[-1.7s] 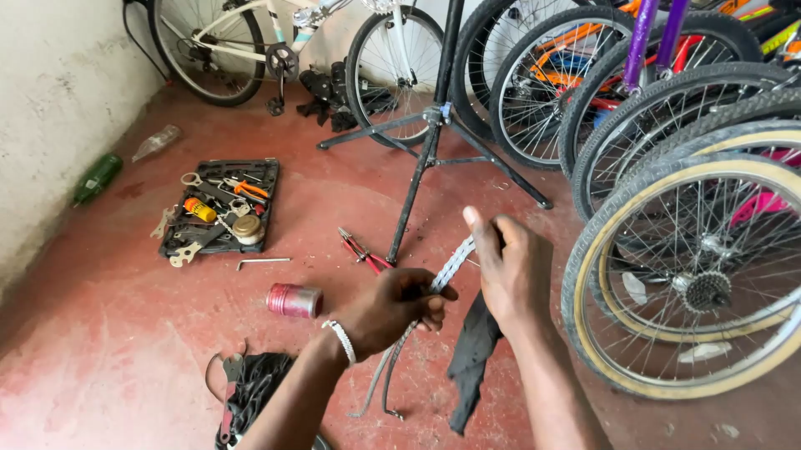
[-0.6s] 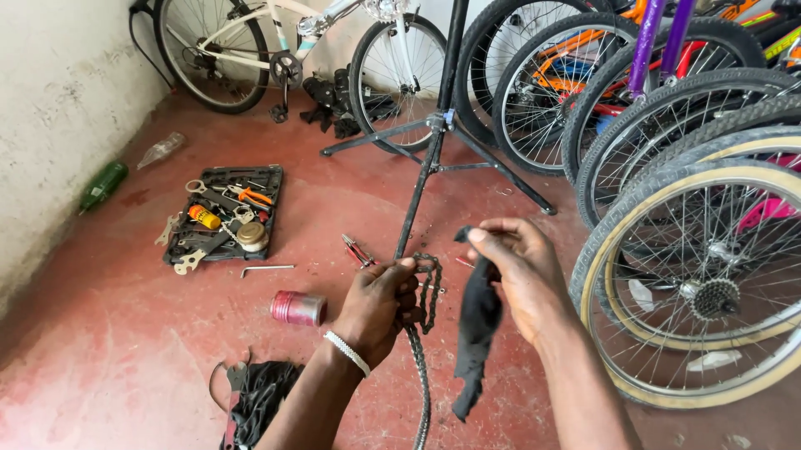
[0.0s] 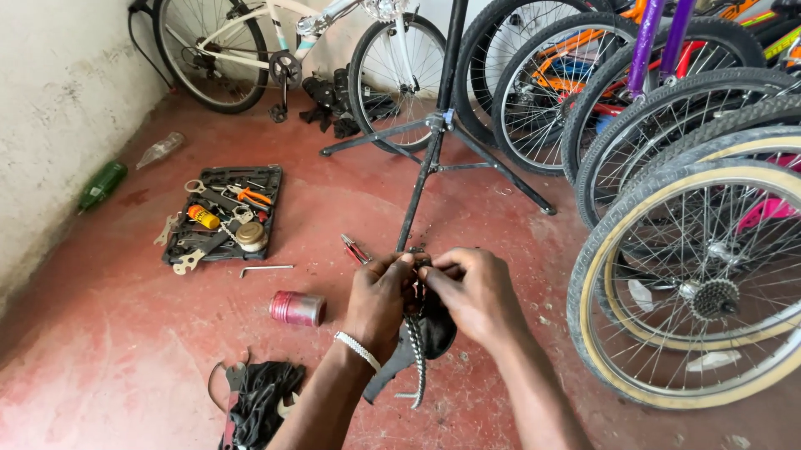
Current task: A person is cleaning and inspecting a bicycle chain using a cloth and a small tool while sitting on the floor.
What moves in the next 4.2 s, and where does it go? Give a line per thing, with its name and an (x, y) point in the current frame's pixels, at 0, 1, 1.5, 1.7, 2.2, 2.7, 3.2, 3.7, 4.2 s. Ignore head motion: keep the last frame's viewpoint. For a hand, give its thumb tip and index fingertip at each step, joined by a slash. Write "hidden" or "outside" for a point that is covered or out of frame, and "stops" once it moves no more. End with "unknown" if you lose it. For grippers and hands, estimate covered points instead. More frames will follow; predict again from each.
metal bicycle chain: (416, 306) (411, 302) (420, 306) (419, 312) (418, 295) (402, 309) (414, 272) (408, 297) (417, 325)
black cloth rag: (428, 335) (437, 312) (447, 327) (444, 339) (430, 329) (463, 336) (460, 321) (472, 318) (400, 325)
left hand: (409, 255)/(425, 256) (419, 259)/(431, 271) (409, 250)/(423, 265) (415, 250)/(426, 266) (415, 245)/(424, 263) (414, 248)/(417, 261) (425, 273)/(426, 272) (407, 257)/(420, 254) (398, 257)/(406, 248)
right hand: (427, 271)/(432, 268) (429, 263)/(419, 249) (444, 245)/(428, 263) (422, 269)/(408, 271) (456, 248)/(443, 260) (416, 279)/(418, 276) (452, 248)/(456, 256) (456, 241)/(460, 239) (385, 263)/(399, 234)

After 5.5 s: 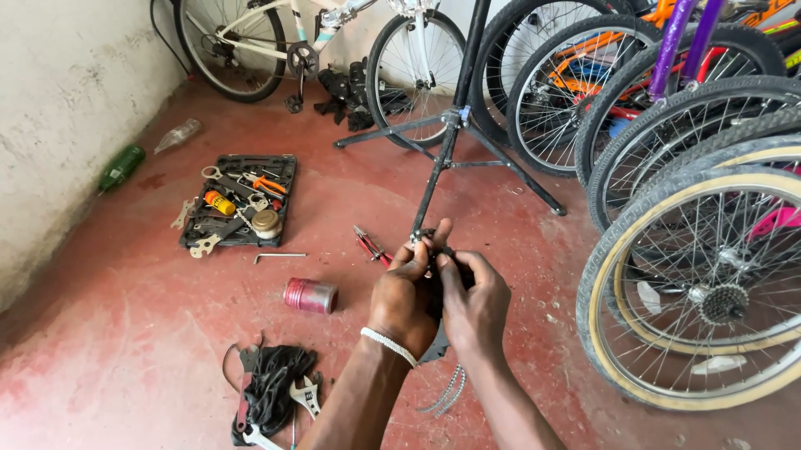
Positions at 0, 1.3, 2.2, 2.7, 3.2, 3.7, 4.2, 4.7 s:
metal bicycle chain: (425, 256) (408, 273) (412, 292) (413, 282) (400, 264) (421, 251) (425, 296) (429, 302)
black cloth rag: (436, 319) (457, 324) (444, 312) (424, 298) (425, 279) (457, 300) (438, 328) (448, 331)
left hand: (415, 240)/(422, 245) (427, 237)/(441, 244) (421, 283)/(419, 272) (420, 251)/(417, 250) (413, 213)/(404, 212) (433, 211)/(434, 209) (453, 237)/(445, 220) (436, 245)/(426, 239)
right hand: (442, 259)/(440, 260) (484, 248)/(468, 275) (414, 245)/(418, 228) (441, 224)/(452, 208) (462, 231)/(460, 231) (463, 254)/(453, 250) (446, 291)/(437, 262) (452, 296)/(440, 271)

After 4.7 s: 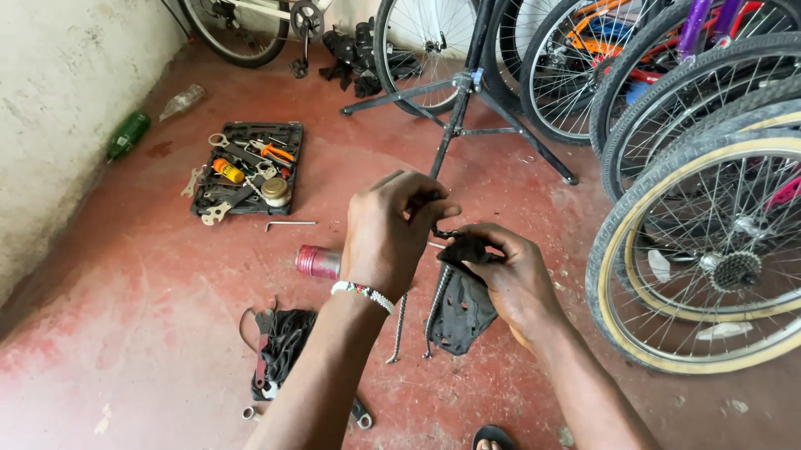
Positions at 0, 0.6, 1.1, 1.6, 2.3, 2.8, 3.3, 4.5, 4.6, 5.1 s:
metal bicycle chain: (444, 262) (447, 247) (453, 260) (455, 247) (479, 217) (456, 246) (453, 263) (449, 182) (441, 176) (471, 208)
black cloth rag: (463, 294) (467, 287) (465, 283) (462, 285) (461, 299) (462, 300) (463, 305) (441, 267) (441, 261) (436, 286)
left hand: (454, 202)/(444, 196) (425, 245)/(430, 239) (470, 204)/(459, 205) (465, 195)/(461, 174) (489, 212)/(498, 190) (474, 238)/(471, 216) (481, 232)/(475, 216) (460, 181)/(453, 169) (451, 171)/(442, 159) (476, 168)/(479, 155)
right hand: (467, 258)/(455, 233) (482, 257)/(475, 222) (481, 247)/(471, 211) (469, 246)/(466, 222) (455, 236)/(459, 233) (459, 234)/(454, 223) (453, 242)/(445, 229) (454, 233)/(462, 207) (455, 226)/(471, 208) (447, 272)/(448, 278)

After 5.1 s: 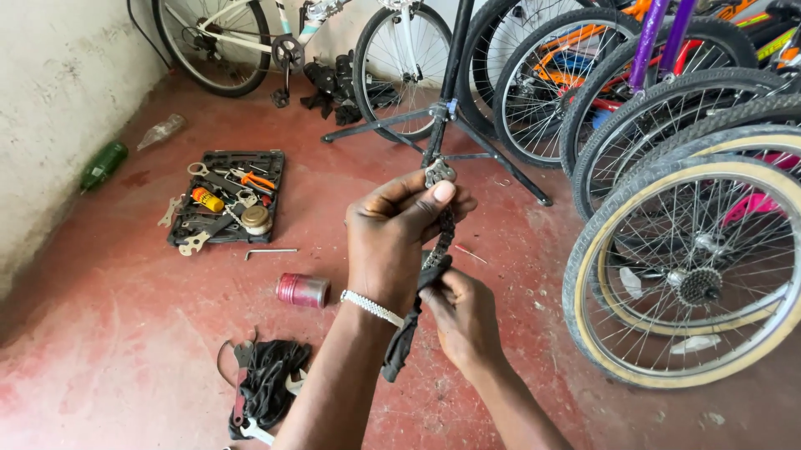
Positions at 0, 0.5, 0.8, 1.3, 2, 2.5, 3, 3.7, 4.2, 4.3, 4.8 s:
metal bicycle chain: (443, 231) (430, 250) (438, 210) (453, 229) (434, 236) (409, 228) (420, 229) (397, 337) (416, 241) (418, 236) (409, 231)
black cloth rag: (413, 306) (413, 322) (412, 293) (404, 323) (440, 300) (412, 288) (425, 295) (407, 294) (417, 297) (417, 292) (411, 293)
left hand: (445, 195)/(447, 182) (444, 211)/(439, 194) (441, 214)/(441, 198) (454, 236)/(459, 227) (430, 230)/(460, 222) (412, 234)/(406, 225) (385, 219)/(417, 212) (404, 234)/(397, 238) (401, 234)/(417, 225) (406, 240)/(417, 229) (391, 234)/(405, 231)
right hand: (423, 292)/(424, 299) (414, 297)/(415, 300) (418, 276)/(414, 264) (428, 268)/(417, 253) (443, 240)/(430, 260) (423, 255)/(408, 252) (431, 234)/(419, 269) (413, 255)/(398, 266) (425, 244)/(415, 265) (423, 245)/(410, 271) (414, 252)/(406, 274)

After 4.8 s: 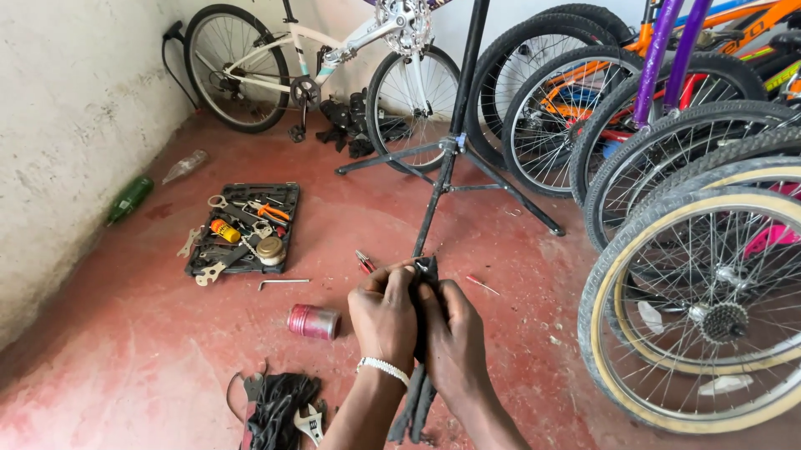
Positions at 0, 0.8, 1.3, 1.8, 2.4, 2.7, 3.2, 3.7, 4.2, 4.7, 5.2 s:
metal bicycle chain: (419, 269) (420, 367) (420, 442) (437, 394) (424, 372) (429, 278) (426, 349) (420, 328) (432, 275) (435, 287) (419, 319)
black cloth rag: (422, 331) (452, 340) (432, 322) (450, 325) (434, 322) (443, 324) (441, 330) (432, 315) (416, 352) (419, 364) (422, 323)
left hand: (402, 272)/(416, 268) (435, 287)/(446, 278) (436, 283)/(446, 271) (449, 291)/(457, 274) (417, 280)/(426, 245) (430, 287)/(441, 263) (440, 268)/(437, 262) (428, 252)/(424, 247) (434, 227)/(436, 226) (442, 246)/(444, 243) (447, 248)/(447, 245)
right hand: (424, 290)/(416, 312) (477, 280)/(457, 306) (430, 291)/(421, 295) (480, 284)/(459, 304) (443, 285)/(431, 288) (464, 277)/(449, 273) (460, 270)/(437, 275) (459, 270)/(427, 281) (422, 330)/(420, 340) (420, 346)/(418, 342) (437, 297)/(435, 275)

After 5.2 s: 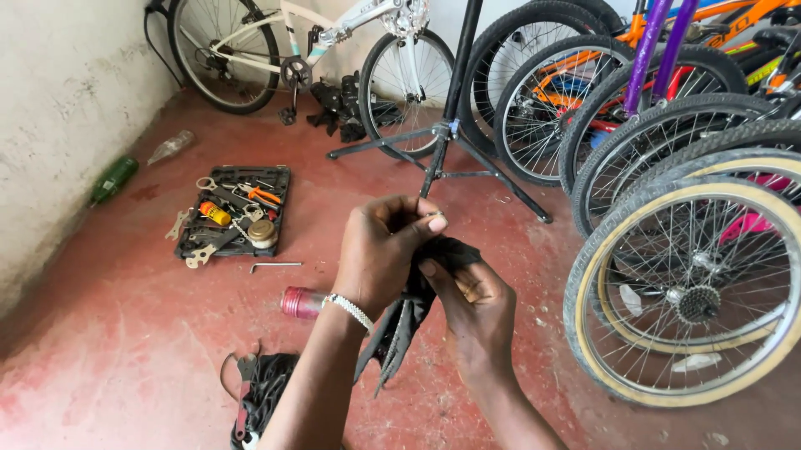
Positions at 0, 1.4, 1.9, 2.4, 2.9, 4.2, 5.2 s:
metal bicycle chain: (411, 294) (417, 259) (348, 257) (369, 312) (422, 300) (407, 317) (353, 238)
black cloth rag: (413, 297) (415, 338) (439, 341) (429, 342) (451, 321) (429, 305) (436, 356)
left hand: (437, 226)/(437, 223) (408, 188)/(414, 179) (250, 163)/(262, 161) (306, 252)/(306, 251) (435, 286)/(429, 278) (434, 257)/(424, 243) (284, 191)/(294, 188)
right hand: (428, 273)/(426, 252) (410, 321)/(411, 323) (440, 324)/(430, 309) (431, 266)/(422, 267) (472, 241)/(462, 271) (422, 260)/(419, 269) (439, 344)/(426, 335)

